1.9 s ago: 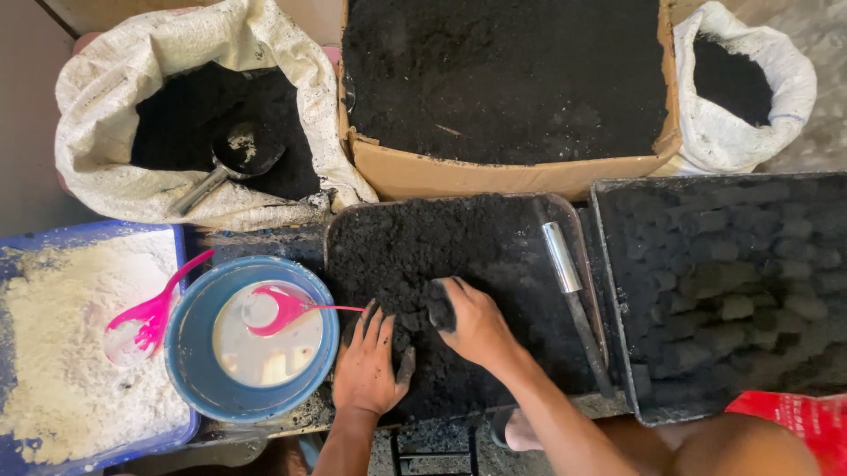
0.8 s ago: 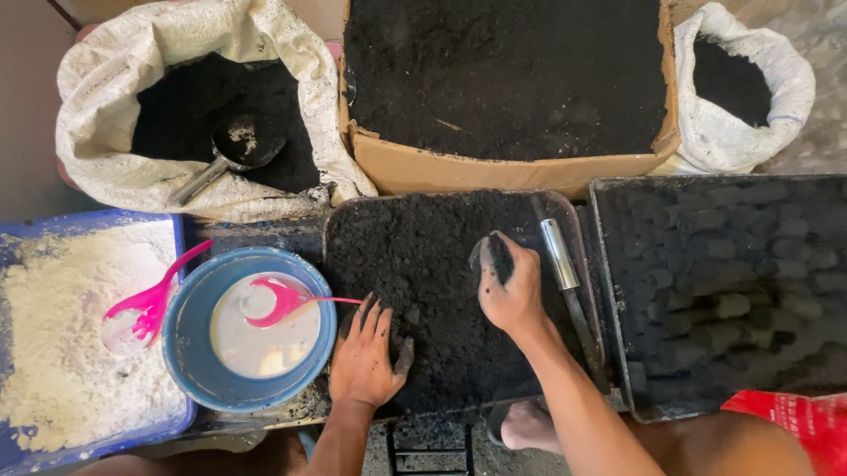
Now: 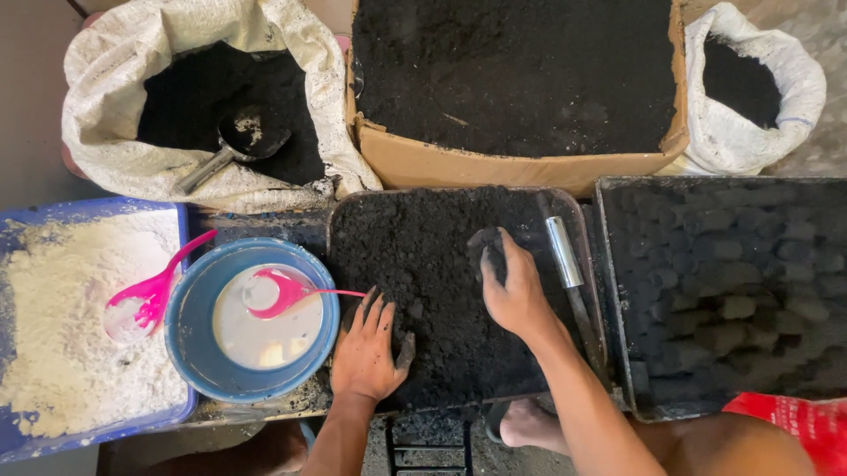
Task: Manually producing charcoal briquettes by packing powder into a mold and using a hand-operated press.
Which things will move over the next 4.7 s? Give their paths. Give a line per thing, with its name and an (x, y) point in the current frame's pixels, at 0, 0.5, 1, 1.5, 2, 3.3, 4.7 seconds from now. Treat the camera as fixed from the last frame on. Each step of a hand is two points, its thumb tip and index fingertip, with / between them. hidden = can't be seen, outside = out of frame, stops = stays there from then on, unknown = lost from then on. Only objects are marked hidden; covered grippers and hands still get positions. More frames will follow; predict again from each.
left hand: (412, 337)/(390, 302) (412, 344)/(391, 302) (413, 338)/(391, 302) (436, 347)/(404, 285) (430, 332)/(434, 291) (438, 295)/(430, 300) (443, 283)/(430, 303)
right hand: (484, 255)/(475, 243) (474, 249)/(480, 259) (469, 284)/(459, 262) (434, 362)/(468, 274) (432, 347)/(461, 274) (439, 340)/(465, 276) (441, 338)/(465, 277)

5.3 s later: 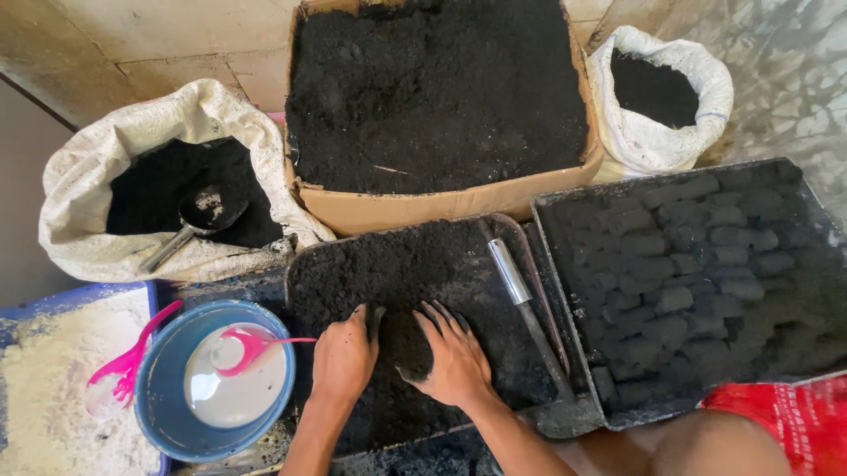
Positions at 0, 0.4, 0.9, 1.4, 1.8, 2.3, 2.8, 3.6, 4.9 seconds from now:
left hand: (376, 319)/(367, 331) (367, 344)/(378, 298) (409, 386)/(382, 315) (377, 373)/(369, 325) (380, 379)/(353, 322) (363, 355)/(364, 330) (358, 342)/(365, 305) (354, 332)/(361, 292) (371, 349)/(365, 334)
right hand: (398, 374)/(416, 310) (399, 372)/(416, 309) (401, 384)/(419, 304) (402, 378)/(419, 313) (400, 376)/(411, 310) (416, 360)/(414, 315) (412, 334)/(404, 297) (423, 313)/(414, 281) (424, 306)/(429, 266)

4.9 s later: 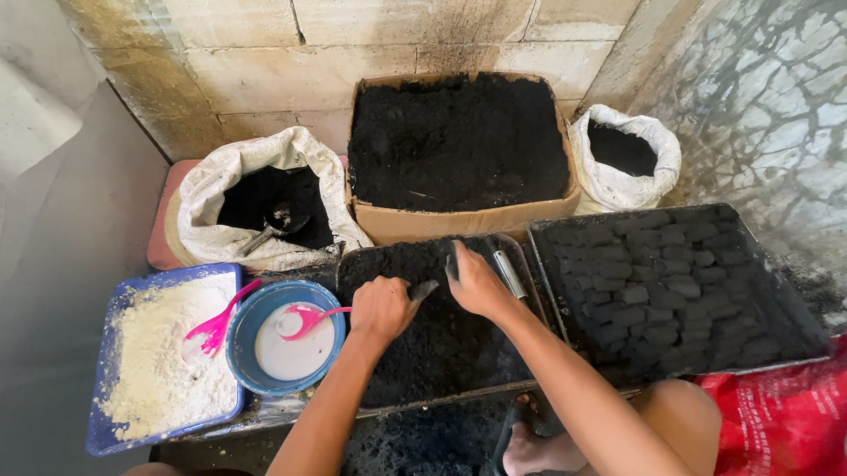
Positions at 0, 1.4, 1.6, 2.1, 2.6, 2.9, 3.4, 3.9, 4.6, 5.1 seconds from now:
left hand: (413, 298)/(407, 293) (408, 293)/(411, 272) (399, 307)/(393, 257) (407, 351)/(387, 313) (406, 356)/(390, 325) (407, 356)/(391, 324) (408, 361)/(391, 327) (406, 365)/(392, 331) stops
right hand: (449, 272)/(453, 247) (451, 280)/(452, 285) (448, 292)/(439, 275) (407, 340)/(408, 286) (422, 300)/(427, 305) (432, 306)/(423, 264) (386, 298)/(389, 251) (405, 355)/(394, 300) (419, 353)/(401, 294) (421, 348)/(406, 314)

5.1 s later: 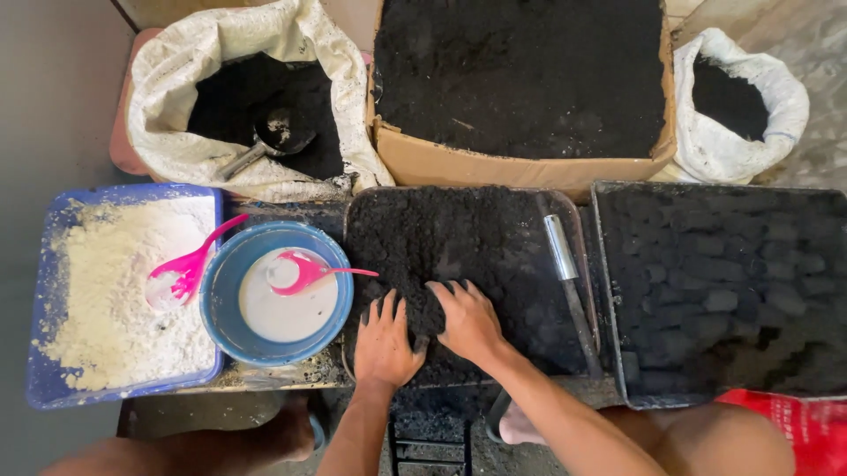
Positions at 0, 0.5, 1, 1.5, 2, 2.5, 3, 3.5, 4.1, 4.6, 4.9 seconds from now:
shiny metal tube mold: (560, 247) (560, 247) (560, 247) (560, 247) (560, 247) (560, 247) (560, 247) (560, 247) (553, 242) (555, 261) (560, 277)
dark tamping rod: (572, 290) (572, 290) (572, 290) (572, 290) (572, 290) (572, 290) (572, 290) (572, 290) (572, 286) (596, 289) (627, 325)
left hand: (424, 336)/(404, 303) (423, 336)/(404, 309) (424, 338)/(405, 308) (423, 337)/(404, 307) (422, 337)/(404, 307) (424, 336)/(405, 308) (424, 337)/(405, 307) (426, 334)/(402, 303) (431, 334)/(403, 300) (483, 336)/(461, 291) (540, 284)/(561, 258)
right hand: (443, 326)/(430, 283) (463, 261)/(459, 237) (485, 248)/(479, 246) (475, 251)/(477, 224) (480, 240)/(474, 249) (483, 247)/(482, 253) (482, 263)/(480, 249) (451, 287)/(463, 250) (571, 293)/(572, 277) (619, 324)/(601, 275) (669, 366)/(644, 321)

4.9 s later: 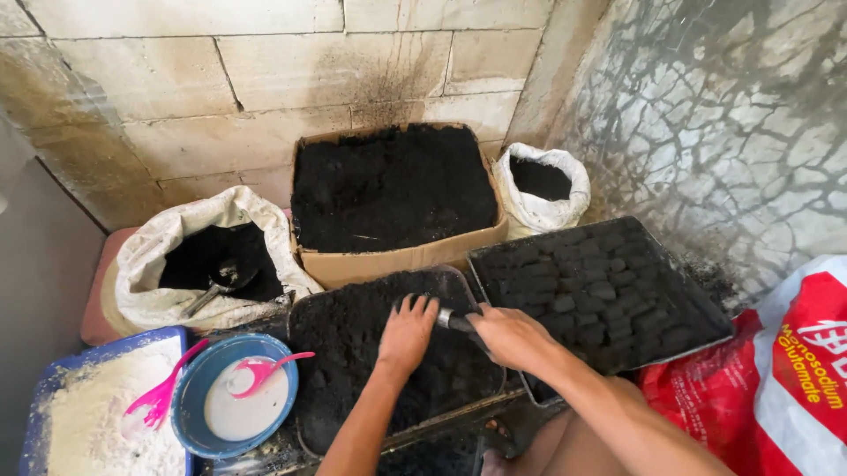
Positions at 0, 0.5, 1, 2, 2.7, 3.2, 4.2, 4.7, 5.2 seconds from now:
shiny metal tube mold: (437, 315) (374, 323) (383, 344) (421, 345) (425, 311) (425, 318) (420, 328) stops
dark tamping rod: (474, 327) (471, 311) (453, 315) (464, 330) stops
left hand: (427, 324)/(434, 302) (395, 321)/(381, 315) (399, 346)/(387, 337) (411, 364)/(406, 332) (403, 368)/(370, 335) (402, 367)/(368, 338) (397, 367)/(388, 335) (401, 328)/(400, 313) (403, 323)/(412, 291)
right hand: (497, 341)/(477, 319) (481, 334)/(479, 313) (454, 343)/(455, 308) (414, 356)/(422, 332) (412, 321)/(422, 311) (421, 335)/(424, 318) (412, 336)/(420, 322) stops

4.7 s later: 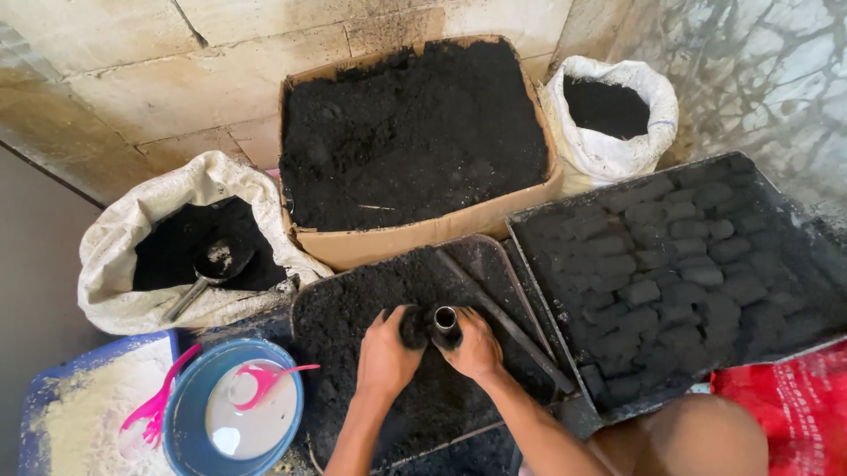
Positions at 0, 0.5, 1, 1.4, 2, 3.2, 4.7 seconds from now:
left hand: (420, 336)/(419, 315) (423, 329)/(433, 284) (421, 327)/(435, 285) (432, 341)/(447, 301) (450, 359)/(427, 293) (428, 325)/(433, 282) (462, 364)/(430, 295)
right hand: (435, 335)/(442, 315) (437, 335)/(444, 318) (428, 333)/(441, 316) (433, 329)/(442, 314) (431, 336)/(443, 318) (431, 318)/(438, 312) (440, 342)/(451, 307)

